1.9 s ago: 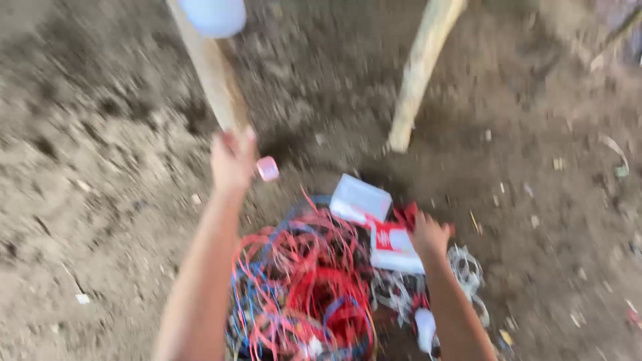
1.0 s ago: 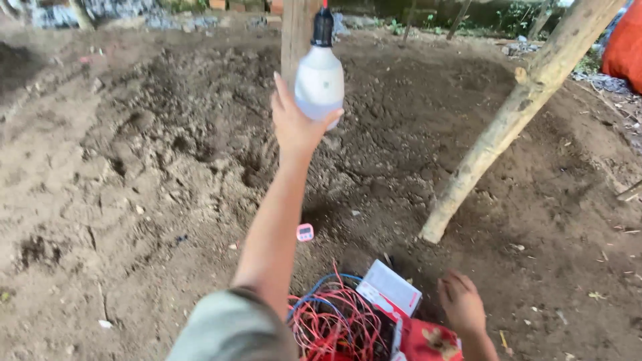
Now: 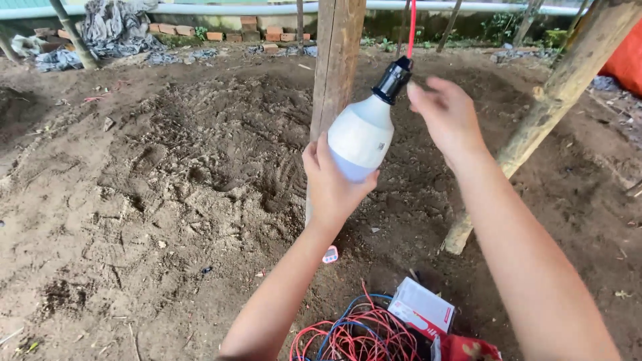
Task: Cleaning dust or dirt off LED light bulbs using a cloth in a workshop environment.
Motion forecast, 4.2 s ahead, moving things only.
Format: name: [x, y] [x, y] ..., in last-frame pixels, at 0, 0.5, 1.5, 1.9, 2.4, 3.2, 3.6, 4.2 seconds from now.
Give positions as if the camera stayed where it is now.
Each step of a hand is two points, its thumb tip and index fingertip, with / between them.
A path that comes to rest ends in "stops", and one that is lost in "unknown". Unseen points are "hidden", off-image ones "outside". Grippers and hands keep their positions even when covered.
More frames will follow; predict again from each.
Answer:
large white LED bulb: [361, 137] [361, 143] [365, 151] [368, 141] [370, 150] [361, 161] [352, 160] [336, 161]
black bulb socket on red cord: [393, 79] [386, 78] [398, 73] [406, 69] [406, 71] [392, 76] [370, 79] [349, 77]
left hand: [375, 172]/[325, 133] [377, 181]/[324, 140] [368, 186]/[341, 138] [383, 187]/[328, 137] [378, 192]/[339, 141] [335, 185]/[340, 158] [317, 165]/[340, 154] [295, 167]/[326, 158]
right hand: [410, 86]/[430, 84] [380, 80]/[387, 76] [387, 76]/[399, 69] [384, 59]/[387, 72] [385, 81]/[381, 80] [370, 85]/[371, 87] [360, 77]/[358, 82] [359, 82]/[360, 52]

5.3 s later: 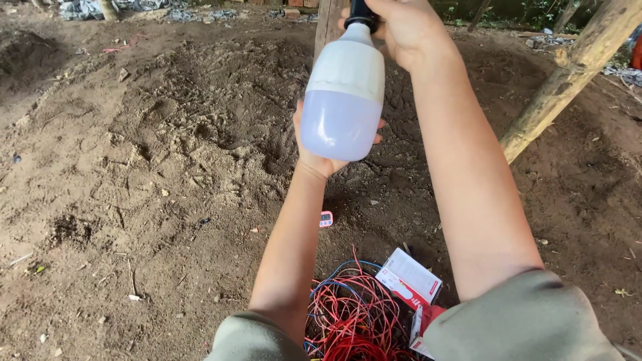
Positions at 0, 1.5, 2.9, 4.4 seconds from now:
large white LED bulb: [343, 96] [364, 97] [409, 89] [395, 97]
black bulb socket on red cord: [361, 11] [375, 11] [374, 10] [370, 17]
left hand: [300, 100]/[356, 88] [324, 106]/[398, 104] [362, 9]/[383, 22] [357, 7]/[378, 24]
right hand: outside outside/[365, 3] [425, 130]/[479, 100] [461, 115]/[472, 90]

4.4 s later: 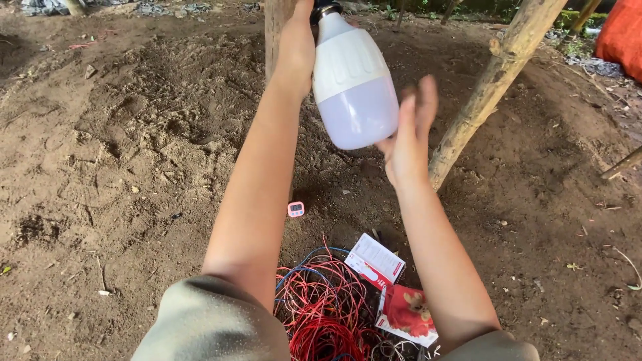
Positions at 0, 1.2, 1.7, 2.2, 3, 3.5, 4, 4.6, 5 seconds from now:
large white LED bulb: [352, 85] [371, 81] [361, 86] [343, 95] [336, 151] [312, 188] [279, 256] [259, 342] [255, 352]
black bulb socket on red cord: [323, 7] [328, 1] outside outside hidden hidden hidden hidden hidden
left hand: outside/[333, 15] outside/[325, 15] outside/[318, 21] outside/[323, 13] [285, 126]/[278, 134] [313, 211]/[298, 188] [281, 264]/[272, 258] outside/[259, 335] outside/[252, 346]
right hand: [410, 100]/[427, 78] [358, 128]/[379, 84] [374, 116]/[427, 84] [325, 135]/[376, 85] [324, 178]/[353, 149] [306, 203]/[333, 181] [427, 313]/[432, 302] outside [413, 358]/[412, 354]

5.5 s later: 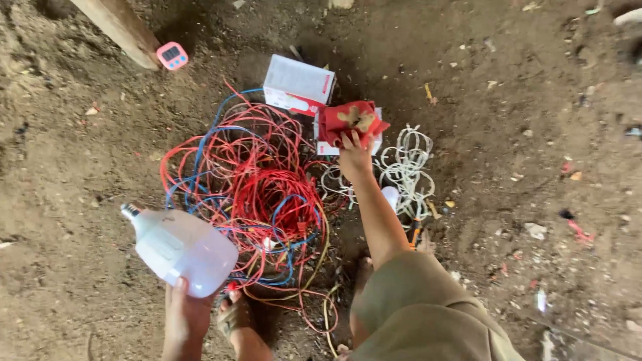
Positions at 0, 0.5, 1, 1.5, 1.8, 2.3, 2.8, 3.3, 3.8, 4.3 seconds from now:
large white LED bulb: [184, 251] [181, 263] outside [258, 284] [238, 307] [242, 271] [190, 290] [238, 271] [205, 275] [239, 291]
red cleaning cloth: [351, 122] [346, 161] [459, 289] outside [285, 354] [250, 322] outside [269, 282] outside [305, 255]
left hand: [189, 283]/[180, 247] [183, 304]/[173, 263] outside/[252, 360] [292, 318]/[248, 272] [290, 349]/[230, 291] [279, 302]/[236, 263] [242, 317]/[174, 280] [241, 305]/[223, 258] [228, 306]/[199, 269] [201, 355]/[209, 266]
right hand: [343, 160]/[341, 147] [349, 137]/[395, 110] [459, 232]/[472, 201] [309, 338]/[297, 316] [296, 307]/[312, 253] [276, 279]/[263, 253] outside/[229, 316] [283, 260]/[282, 219] [255, 312]/[246, 283] [314, 217]/[284, 208]

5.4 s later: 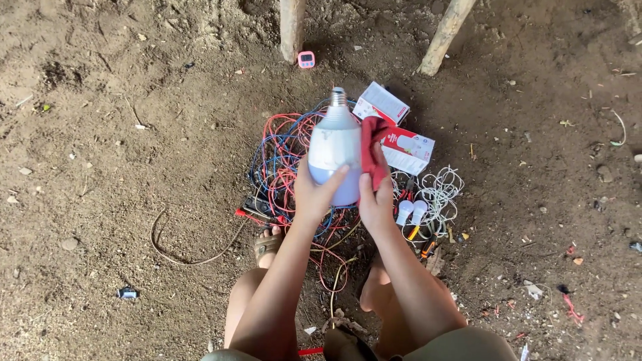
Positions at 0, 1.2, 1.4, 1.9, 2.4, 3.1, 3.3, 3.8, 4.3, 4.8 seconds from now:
large white LED bulb: [334, 150] [339, 156] [340, 153] [320, 148] [301, 138] [338, 160] [342, 155] [319, 151] [315, 154] [331, 163]
red cleaning cloth: [374, 148] [375, 175] [376, 166] [357, 151] [335, 167] [381, 169] [382, 166] [353, 149] [350, 153] [370, 167]
left hand: [351, 164]/[316, 152] [322, 152]/[320, 161] [314, 156]/[313, 155] [321, 152]/[304, 154] [280, 144]/[306, 146] [319, 174]/[317, 144] [326, 169]/[312, 142] [335, 162]/[300, 147] [329, 158]/[299, 155] [308, 165]/[313, 159]
right hand: [363, 172]/[374, 145] [372, 161]/[372, 161] [353, 181]/[364, 168] [342, 180]/[352, 152] [317, 206]/[316, 186] [386, 174]/[370, 157] [372, 177]/[371, 164] [339, 179]/[349, 151] [338, 183]/[347, 155] [377, 165]/[351, 157]

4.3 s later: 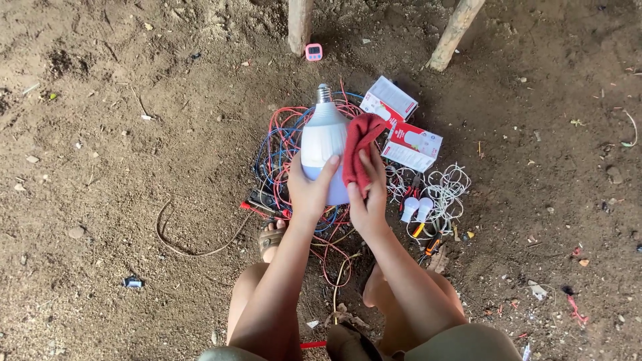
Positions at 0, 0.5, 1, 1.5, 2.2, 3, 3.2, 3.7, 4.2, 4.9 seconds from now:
large white LED bulb: [325, 148] [341, 158] [346, 153] [332, 152] [314, 145] [317, 144] [335, 154] [353, 151] [337, 152] [297, 145]
red cleaning cloth: [362, 148] [381, 163] [386, 158] [367, 146] [347, 145] [359, 148] [381, 149] [398, 159] [377, 147] [335, 166]
left hand: [340, 153]/[309, 149] [319, 161]/[322, 154] [320, 154]/[321, 155] [343, 157]/[317, 154] [323, 146]/[308, 157] [284, 142]/[321, 143] [296, 157]/[326, 156] [316, 151]/[329, 147] [322, 151]/[320, 151] [263, 149]/[297, 140]
right hand: [349, 179]/[359, 150] [389, 161]/[361, 152] [380, 157]/[376, 147] [360, 159]/[362, 154] [335, 176]/[343, 145] [347, 183]/[358, 154] [367, 164]/[378, 143] [392, 161]/[389, 154] [364, 164]/[375, 144] [325, 196]/[325, 179]

